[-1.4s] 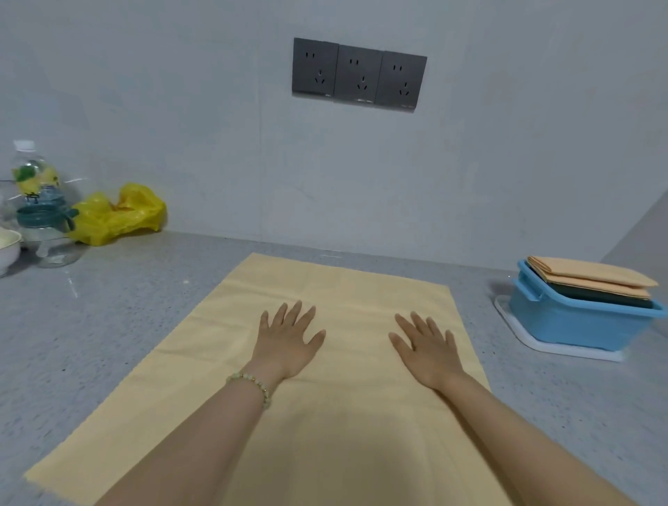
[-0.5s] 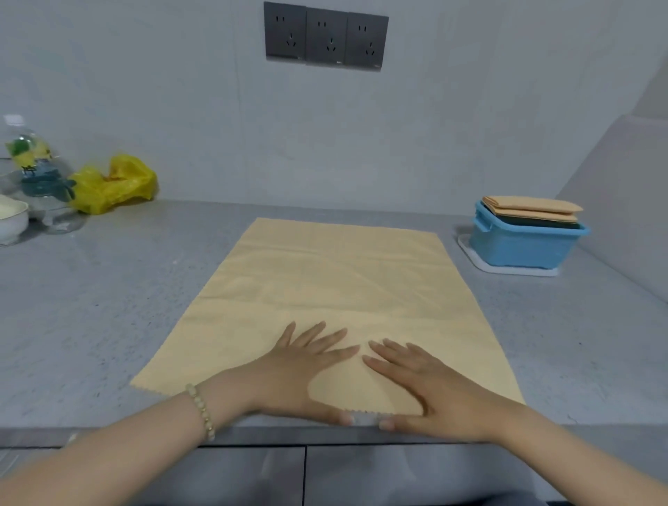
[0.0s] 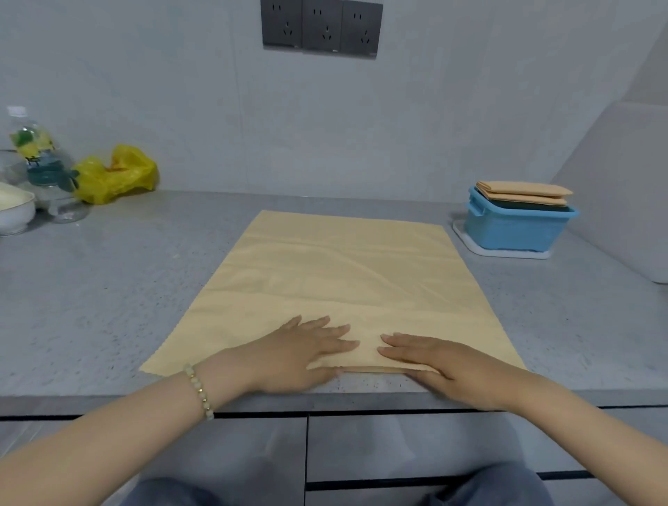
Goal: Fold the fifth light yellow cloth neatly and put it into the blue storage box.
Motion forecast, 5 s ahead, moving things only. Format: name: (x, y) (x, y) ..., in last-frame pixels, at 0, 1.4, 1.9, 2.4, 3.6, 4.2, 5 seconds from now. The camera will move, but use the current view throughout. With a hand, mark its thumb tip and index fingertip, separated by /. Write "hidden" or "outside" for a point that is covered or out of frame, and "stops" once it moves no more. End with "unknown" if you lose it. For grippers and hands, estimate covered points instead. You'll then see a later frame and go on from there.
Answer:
left hand: (343, 370)/(362, 341) (305, 260)/(296, 261) (305, 255)/(298, 251) (330, 283)/(328, 261) (335, 283)/(328, 261) (275, 269)/(261, 251) (278, 259)/(265, 247)
right hand: (405, 370)/(377, 348) (398, 266)/(401, 266) (399, 261)/(400, 262) (344, 282)/(342, 263) (352, 281)/(352, 262) (355, 265)/(356, 260) (372, 256)/(371, 248)

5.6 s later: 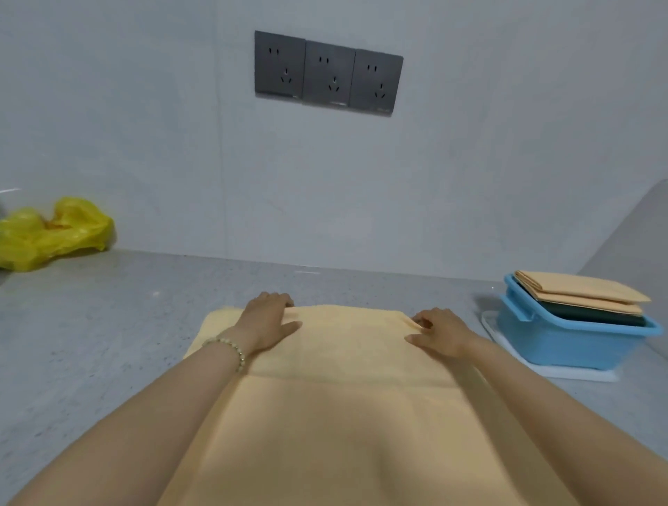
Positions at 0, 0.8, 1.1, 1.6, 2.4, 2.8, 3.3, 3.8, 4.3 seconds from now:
light yellow cloth: (344, 391) (342, 444) (347, 461) (345, 475) (346, 454) (343, 455) (343, 455) (343, 455) (349, 443)
left hand: (301, 318)/(293, 302) (240, 468)/(248, 455) outside/(262, 486) outside/(265, 484) (331, 424)/(330, 382) (334, 426)/(329, 381) (328, 420)/(327, 379) (246, 412)/(244, 372) (301, 396)/(299, 383)
right hand: (407, 336)/(412, 322) (496, 474)/(479, 460) outside/(477, 491) outside/(468, 496) (354, 426)/(354, 383) (453, 412)/(461, 377) (356, 414)/(360, 375) (346, 427)/(348, 384) outside/(296, 467)

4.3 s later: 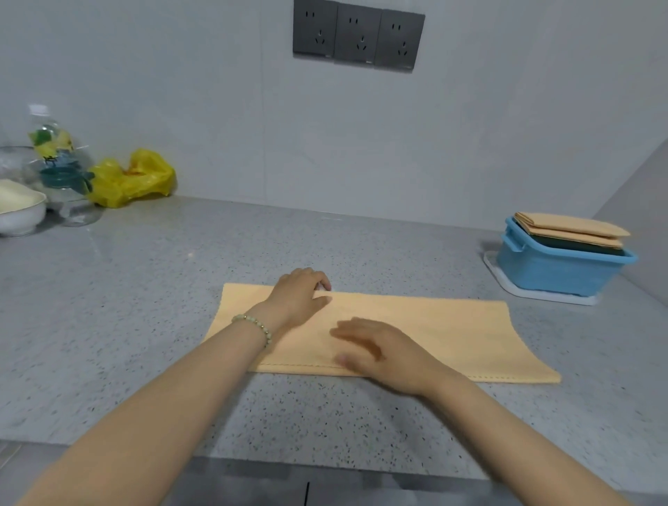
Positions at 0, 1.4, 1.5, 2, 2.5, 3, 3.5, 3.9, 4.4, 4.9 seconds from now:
light yellow cloth: (365, 329) (384, 317) (383, 317) (384, 315) (380, 275) (380, 278) (375, 277) (377, 279) (380, 297) (379, 292)
left hand: (330, 293)/(329, 287) (324, 304)/(352, 286) (320, 310)/(346, 295) (334, 346)/(351, 334) (344, 293)/(339, 309) (340, 286)/(332, 295) (378, 298)/(365, 272) (380, 307)/(355, 269) (379, 340)/(379, 306) (343, 333)/(357, 292)
right hand: (336, 356)/(329, 329) (438, 321)/(436, 304) (444, 342)/(431, 312) (429, 352)/(414, 341) (422, 303)/(424, 311) (431, 295)/(433, 294) (388, 295)/(386, 277) (394, 302)/(406, 278) (408, 341)/(400, 307) (419, 343)/(410, 313)

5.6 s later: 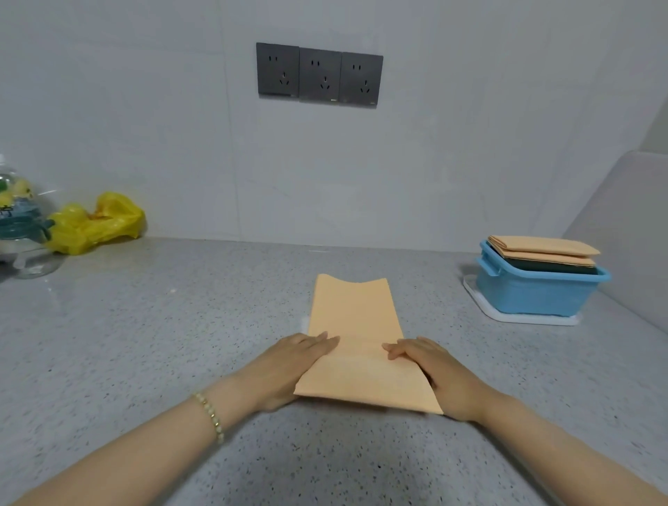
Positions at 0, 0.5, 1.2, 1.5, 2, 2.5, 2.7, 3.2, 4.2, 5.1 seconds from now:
light yellow cloth: (360, 339) (350, 314) (351, 319) (343, 319) (345, 322) (350, 352) (356, 357) (356, 360) (355, 333) (360, 333)
left hand: (317, 375)/(339, 337) (316, 315)/(305, 337) (313, 321)/(305, 330) (322, 293)/(315, 271) (338, 312)/(327, 290) (351, 353)/(322, 313) (352, 359)/(355, 337) (326, 410)/(330, 344) (316, 327)/(300, 353) (337, 329)/(337, 306)
right hand: (395, 391)/(386, 357) (388, 319)/(393, 330) (394, 322)/(404, 322) (363, 298)/(364, 284) (352, 308)/(370, 290) (360, 346)/(363, 319) (375, 369)/(363, 342) (396, 411)/(377, 358) (392, 334)/(412, 357) (345, 329)/(344, 307)

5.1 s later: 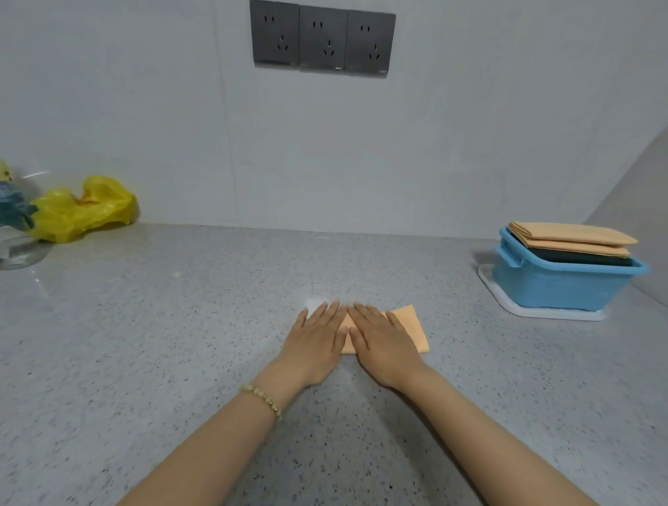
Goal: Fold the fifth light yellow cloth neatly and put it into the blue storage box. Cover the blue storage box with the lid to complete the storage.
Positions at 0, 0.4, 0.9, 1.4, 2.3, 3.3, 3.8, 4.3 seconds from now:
light yellow cloth: (367, 330) (371, 334) (403, 338) (455, 305) (577, 230) (455, 208) (354, 250) (356, 252)
blue storage box: (564, 281) (564, 281) (564, 281) (564, 281) (564, 281) (436, 272) (349, 314) (351, 315)
left hand: (343, 326)/(343, 300) (342, 326)/(341, 301) (365, 336)/(367, 341) (433, 244)/(448, 268) (524, 235)/(503, 228) (407, 209)/(402, 221) (304, 233)/(289, 225) (297, 239)/(300, 241)
right hand: (352, 325)/(350, 301) (397, 327)/(400, 302) (409, 334)/(410, 341) (436, 302)/(426, 299) (599, 243)/(606, 238) (470, 228)/(462, 235) (394, 253)/(416, 240) (406, 252)/(405, 240)

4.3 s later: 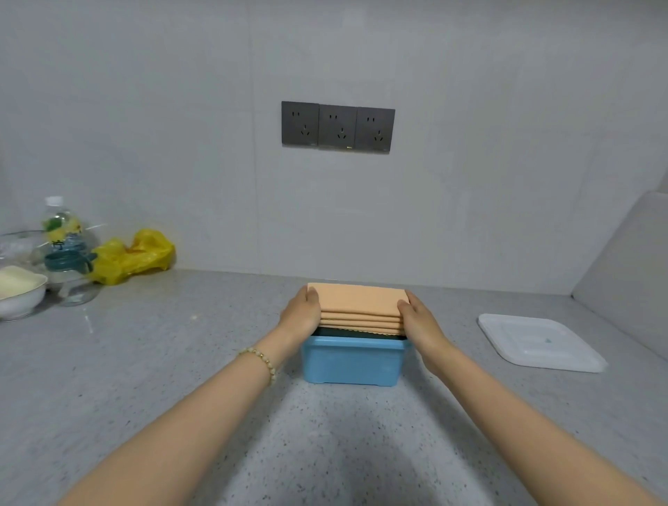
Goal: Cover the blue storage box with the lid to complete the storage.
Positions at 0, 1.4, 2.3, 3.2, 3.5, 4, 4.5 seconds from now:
light yellow cloth: (357, 298) (385, 296) (385, 296) hidden hidden hidden hidden
white lid with blue handle: (541, 341) (537, 349) (481, 295) (358, 298) (356, 309) (355, 319) (357, 318)
left hand: (310, 286)/(313, 288) (538, 386)/(531, 351) (431, 218)/(445, 256) (305, 281)/(318, 278) (301, 294)/(315, 287) (303, 300)/(316, 294) (336, 289)/(347, 275)
right hand: (404, 300)/(404, 289) (564, 392)/(549, 371) (532, 262)/(514, 264) (402, 287)/(388, 286) (402, 294)/(386, 289) (401, 301)/(387, 298) (399, 300)/(389, 303)

